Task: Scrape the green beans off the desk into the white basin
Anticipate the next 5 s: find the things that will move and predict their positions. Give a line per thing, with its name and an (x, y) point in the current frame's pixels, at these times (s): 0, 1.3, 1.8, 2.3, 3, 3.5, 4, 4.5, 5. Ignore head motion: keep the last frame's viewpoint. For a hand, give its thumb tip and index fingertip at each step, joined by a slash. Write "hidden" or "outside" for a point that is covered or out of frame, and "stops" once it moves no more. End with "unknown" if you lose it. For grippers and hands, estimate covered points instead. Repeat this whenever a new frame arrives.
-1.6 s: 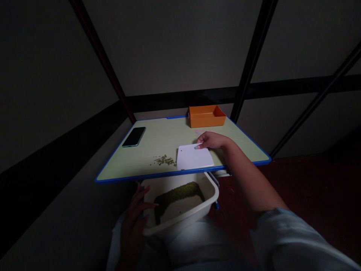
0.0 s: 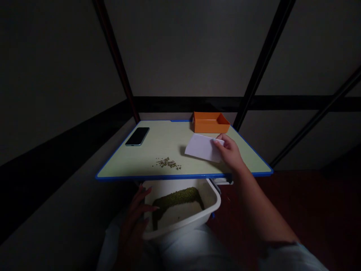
white plastic scraper: (204, 148) (191, 179) (191, 177) (190, 178) (189, 175) (188, 170) (197, 154) (201, 152) (193, 157)
right hand: (212, 140)/(218, 145) (207, 187)/(198, 190) (207, 187)/(198, 189) (206, 189)/(199, 190) (203, 185)/(197, 188) (199, 180)/(193, 182) (203, 162)/(198, 156) (207, 158)/(202, 153) (202, 162)/(195, 159)

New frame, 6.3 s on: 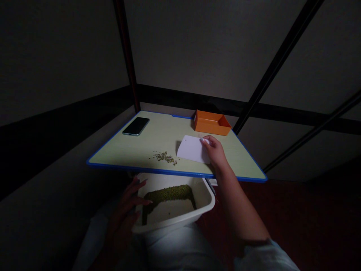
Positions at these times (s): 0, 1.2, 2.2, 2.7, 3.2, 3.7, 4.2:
right hand: (201, 140)/(202, 142) (203, 144)/(204, 147) stops

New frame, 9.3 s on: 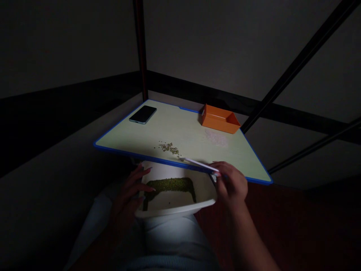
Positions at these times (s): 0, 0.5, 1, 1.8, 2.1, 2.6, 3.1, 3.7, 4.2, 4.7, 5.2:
white plastic scraper: (202, 165) (188, 173) (187, 172) (200, 160) (206, 153) (199, 150) (196, 149) (194, 150) stops
right hand: (214, 172)/(209, 172) (200, 186)/(194, 187) (197, 185)/(191, 186) (213, 170)/(205, 167) (222, 149)/(218, 149) (211, 141)/(210, 142) (206, 139)/(205, 140) (204, 140)/(202, 141) stops

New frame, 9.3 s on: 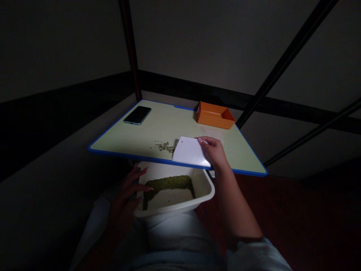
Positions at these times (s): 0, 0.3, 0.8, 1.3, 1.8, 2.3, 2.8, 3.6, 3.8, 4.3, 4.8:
white plastic scraper: (190, 151) (190, 151) (199, 143) (186, 168) (181, 167) (184, 162) (171, 170) (180, 165) (181, 164) (183, 162) (182, 156)
right hand: (198, 139)/(195, 140) (197, 140)/(195, 140) (215, 134)/(217, 144) (196, 179)/(192, 177) (191, 178)/(187, 174) (196, 175)/(189, 170) (180, 186)/(174, 178) (187, 181)/(179, 171) (187, 179)/(181, 170) (188, 176)/(182, 167) (190, 169)/(183, 160)

